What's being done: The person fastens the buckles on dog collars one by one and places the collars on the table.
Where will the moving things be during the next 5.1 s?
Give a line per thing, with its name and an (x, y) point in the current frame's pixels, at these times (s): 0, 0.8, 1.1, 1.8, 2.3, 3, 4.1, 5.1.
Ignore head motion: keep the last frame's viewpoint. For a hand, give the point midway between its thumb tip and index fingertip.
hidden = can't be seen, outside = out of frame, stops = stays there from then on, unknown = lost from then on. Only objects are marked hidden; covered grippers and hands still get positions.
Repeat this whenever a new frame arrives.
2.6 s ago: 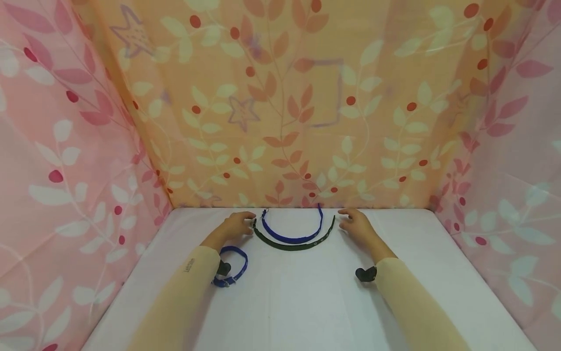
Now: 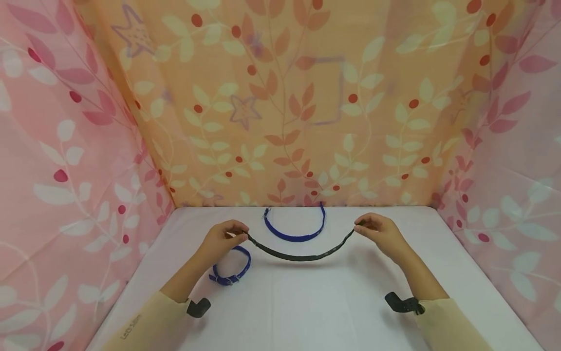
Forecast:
dark green dog collar: (301, 256) (305, 270) (309, 272) (307, 271) (306, 276) (305, 282) (297, 277) (298, 279)
left hand: (246, 235) (259, 242) (270, 249) (276, 252) (279, 253) (293, 271) (291, 267) (294, 271)
right hand: (355, 227) (352, 231) (354, 231) (337, 240) (317, 253) (302, 273) stops

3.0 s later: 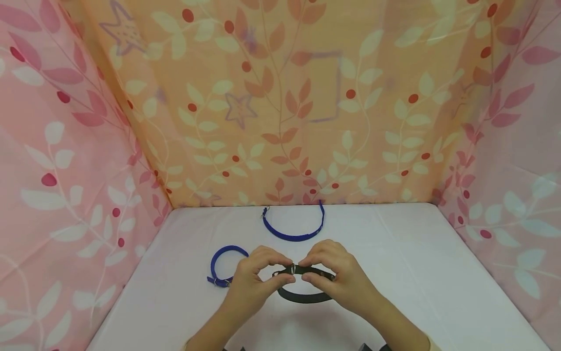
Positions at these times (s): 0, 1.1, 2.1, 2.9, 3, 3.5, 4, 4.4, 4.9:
left hand: (292, 273) (289, 270) (292, 273) (290, 272) (290, 272) (292, 274) (280, 262) (290, 268) (295, 271)
right hand: (300, 276) (301, 275) (300, 274) (298, 274) (298, 273) (298, 279) (302, 277) (299, 278) (306, 264)

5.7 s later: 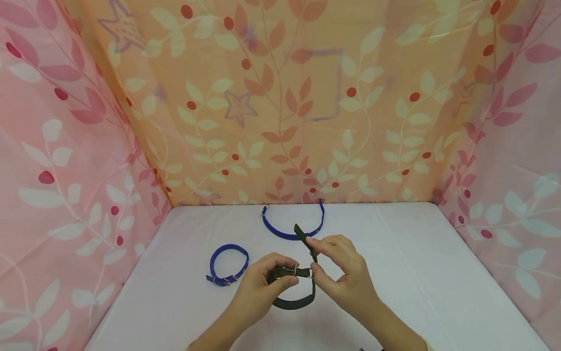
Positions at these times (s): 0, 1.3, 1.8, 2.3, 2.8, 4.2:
left hand: (298, 275) (290, 270) (291, 272) (285, 267) (273, 256) (291, 269)
right hand: (310, 256) (305, 265) (298, 270) (304, 270) stops

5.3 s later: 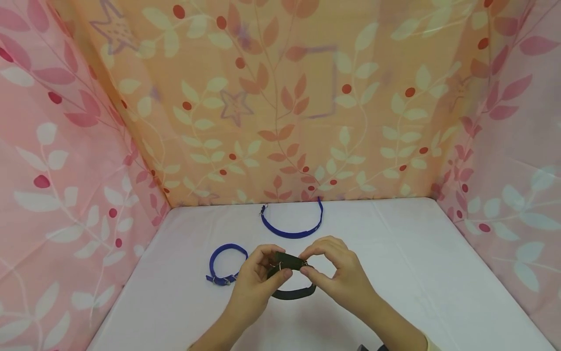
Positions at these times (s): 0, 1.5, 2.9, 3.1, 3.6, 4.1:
dark green dog collar: (292, 277) (286, 279) (286, 270) (289, 268) (294, 260) (297, 258)
left hand: (289, 266) (291, 269) (275, 258) (273, 257) (272, 253) (278, 250)
right hand: (300, 267) (308, 269) (303, 268) (308, 264) (313, 262) (317, 267)

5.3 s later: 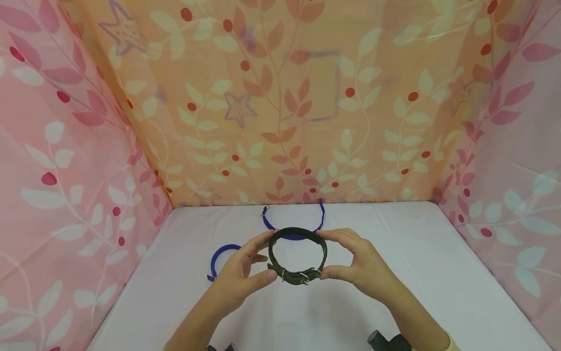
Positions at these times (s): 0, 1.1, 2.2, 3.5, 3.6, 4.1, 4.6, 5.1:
left hand: (275, 251) (274, 251) (274, 267) (275, 268) (275, 269) (273, 268) (268, 245) (255, 222)
right hand: (318, 256) (309, 250) (306, 264) (306, 265) (307, 265) (309, 261) (326, 236) (332, 214)

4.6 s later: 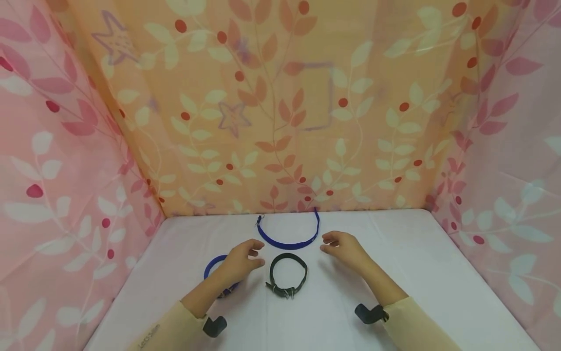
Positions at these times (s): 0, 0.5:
left hand: (263, 255) (250, 230)
right hand: (321, 244) (327, 222)

